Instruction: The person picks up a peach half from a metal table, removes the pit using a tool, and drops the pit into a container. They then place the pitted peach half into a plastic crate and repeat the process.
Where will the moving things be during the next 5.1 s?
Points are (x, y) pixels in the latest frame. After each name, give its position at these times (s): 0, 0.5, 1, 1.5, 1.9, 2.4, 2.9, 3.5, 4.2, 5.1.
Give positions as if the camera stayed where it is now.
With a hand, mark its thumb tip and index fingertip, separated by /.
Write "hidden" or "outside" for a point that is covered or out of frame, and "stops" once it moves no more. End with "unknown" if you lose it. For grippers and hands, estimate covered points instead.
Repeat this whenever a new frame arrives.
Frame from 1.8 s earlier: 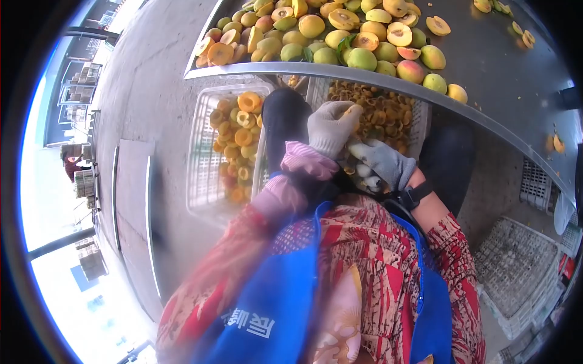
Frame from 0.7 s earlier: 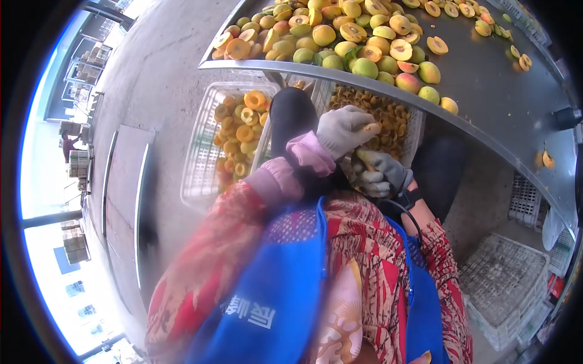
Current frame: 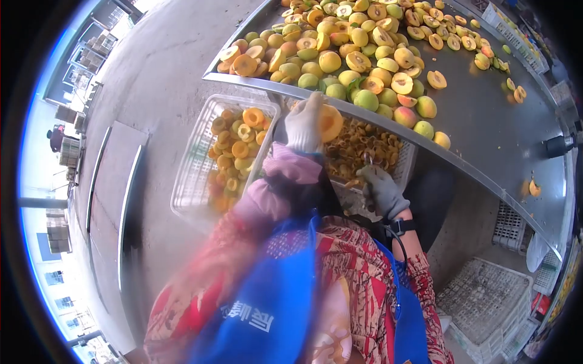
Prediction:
metal pitting tool: (368, 161) (358, 159) (392, 112) (347, 154) (341, 145) (346, 153) (345, 165) (345, 172) (360, 159) (362, 129)
peach half: (358, 62) (361, 59) (368, 103) (341, 140) (342, 138) (344, 145) (346, 151) (352, 160) hidden hidden
peach half: (404, 57) (404, 57) (404, 57) (404, 57) (404, 57) (404, 57) (404, 57) (404, 57) (404, 57) (347, 102)
left hand: (317, 94)/(321, 99) (361, 63)/(353, 51) (376, 96)/(369, 87) (326, 118)/(335, 121) (328, 115)/(334, 118) (340, 117)/(346, 126) (347, 129)/(345, 134) (357, 145)/(356, 151) (284, 77)/(267, 69) (335, 91)/(349, 92)
right hand: (366, 167)/(361, 178) (353, 168)/(353, 166) (383, 123)/(379, 117) (344, 163)/(349, 163) (339, 151)/(342, 154) (344, 160)/(340, 170) (340, 173)/(341, 183) (347, 181)/(346, 192) (355, 164)/(360, 158) (361, 141)/(353, 145)

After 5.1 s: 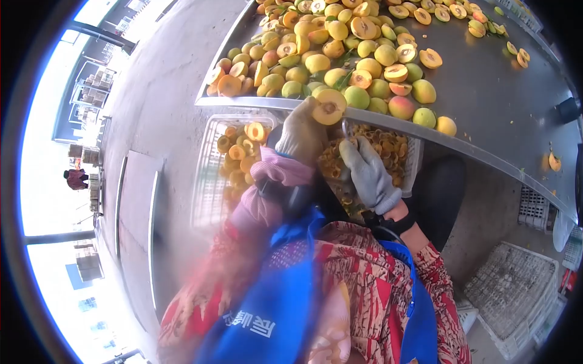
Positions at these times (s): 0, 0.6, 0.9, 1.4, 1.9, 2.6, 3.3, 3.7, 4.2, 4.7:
metal pitting tool: (348, 133) (336, 148) (334, 149) (334, 151) (339, 163) (338, 172) (371, 162) (354, 160) (371, 131) (344, 151)
peach half: (329, 106) (330, 140) (329, 143) (330, 145) (334, 154) (340, 152) hidden hidden hidden hidden
peach half: (363, 28) (363, 28) (363, 28) (363, 28) (363, 28) (363, 28) (363, 28) (366, 26) (344, 51) (333, 137)
left hand: (311, 98)/(329, 95) (311, 122)/(328, 120) (310, 121)/(333, 127) (308, 121)/(333, 131) (323, 121)/(342, 138) (345, 144)/(345, 140) (271, 103)/(262, 98) (367, 30)/(350, 18) (344, 51)/(336, 44) (319, 121)/(328, 116)
right hand: (347, 146)/(343, 151) (335, 160)/(340, 158) (331, 162)/(338, 158) (332, 165)/(338, 161) (334, 173)/(338, 167) (337, 175)/(338, 187) (358, 171)/(366, 169) (352, 167)/(356, 169) (360, 149)/(356, 141) (342, 165)/(348, 164)

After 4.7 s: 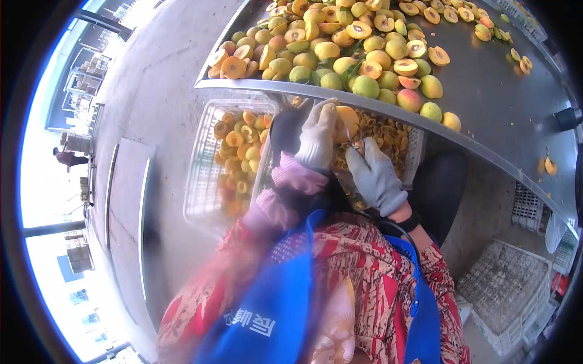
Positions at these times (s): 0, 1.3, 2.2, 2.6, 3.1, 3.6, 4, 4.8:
metal pitting tool: (354, 138) (345, 136) (353, 151) (350, 151) (348, 151) (345, 147) (342, 156) (342, 155)
peach half: (343, 124) (346, 131) (349, 142) (346, 139) (348, 139) (344, 134) (345, 139) (347, 134)
left hand: (331, 107)/(338, 103) (332, 110)/(340, 113) (345, 120)/(347, 125) (342, 121)/(344, 122) (344, 122)/(343, 121) (345, 126)/(344, 120) (345, 131)/(349, 122) (337, 116)/(343, 119)
right hand: (353, 152)/(357, 152) (343, 147)/(348, 147) (342, 163)/(349, 154) (342, 160)/(343, 158) (341, 163)/(341, 164) (337, 156)/(337, 164) (339, 160)/(335, 174) (350, 158)/(357, 149)

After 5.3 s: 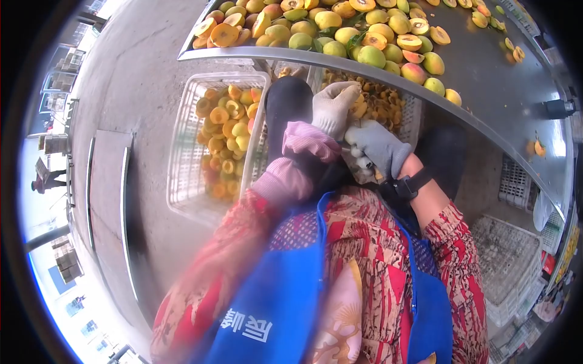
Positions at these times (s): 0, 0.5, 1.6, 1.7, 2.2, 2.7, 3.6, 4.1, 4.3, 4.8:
metal pitting tool: (353, 124) hidden hidden hidden hidden hidden (444, 31) (445, 30) (461, 31) (374, 114)
peach half: (440, 35) (440, 35) (440, 35) (440, 35) (440, 35) (440, 35) (438, 33) (440, 38) (445, 36) (350, 104)
left hand: (355, 87)/(356, 87) (349, 90)/(348, 90) (371, 103)/(366, 97) (385, 107)/(379, 102) (372, 84)/(382, 88) (239, 86)/(231, 78) (466, 177)/(471, 156) (485, 211)/(489, 197) (442, 95)/(436, 76) (333, 81)/(348, 84)
right hand: (344, 132)/(348, 142) (356, 126)/(357, 123) (355, 146)/(355, 152) (359, 145)/(353, 149) (377, 139)/(386, 150) (370, 136)/(372, 133) (439, 36)/(442, 31) (436, 37)/(443, 31) (450, 37)/(447, 35) (375, 123)/(371, 125)

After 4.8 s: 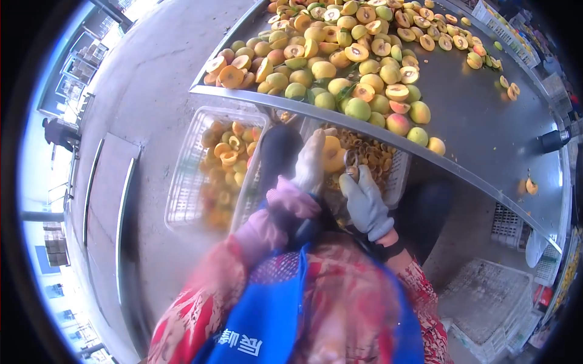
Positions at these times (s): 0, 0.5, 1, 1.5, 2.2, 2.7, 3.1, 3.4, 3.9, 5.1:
metal pitting tool: (352, 164) (333, 159) (336, 166) (335, 172) (351, 178) (356, 162) (385, 124) (369, 144) (332, 164) (339, 187)
peach half: (356, 53) (356, 53) (356, 53) (356, 53) (356, 53) (361, 54) (350, 114) (348, 141) (324, 158) (342, 173)
left hand: (317, 133)/(332, 135) (317, 129)/(329, 134) (327, 129)/(334, 137) (332, 136)/(336, 145) (262, 110)/(245, 99) (360, 56)/(358, 44) (350, 118)/(345, 99) (343, 136)/(343, 121) (313, 136)/(331, 141) (345, 155)/(345, 161)
right hand: (351, 172)/(349, 174) (332, 168)/(330, 169) (329, 171)/(328, 179) (336, 173)/(333, 190) (347, 180)/(351, 171) (352, 173)/(352, 176) (376, 131)/(380, 116) (351, 155)/(348, 143) (328, 179)/(334, 174) (335, 201)/(334, 206)

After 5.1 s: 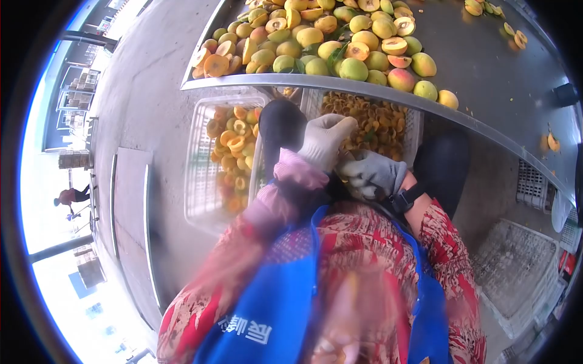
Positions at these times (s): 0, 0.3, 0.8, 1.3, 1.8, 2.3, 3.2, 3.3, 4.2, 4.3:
metal pitting tool: (344, 157) (344, 154) (357, 142) (355, 121) (340, 126) (342, 126) (349, 125) (347, 131) (344, 143) (339, 141)
peach half: (310, 37) (310, 37) (310, 37) (290, 38) (331, 116) (334, 118) (336, 112) (334, 116) (336, 137) (331, 135)
left hand: (346, 121)/(348, 127) (356, 122)/(358, 134) (275, 41)/(261, 43) (272, 23)/(293, 22) (314, 98)/(328, 96) (320, 98)/(332, 98) (328, 105)/(339, 98) (318, 98)/(340, 98) (317, 102)/(338, 115) (308, 108)/(327, 112)
right hand: (342, 172)/(342, 178) (345, 175)/(354, 181) (352, 151)/(357, 143) (350, 134)/(348, 138) (335, 137)/(333, 133) (337, 137)/(343, 136) (345, 131)/(344, 141) (342, 138)/(345, 144) (340, 153)/(344, 154) (335, 152)/(337, 160)

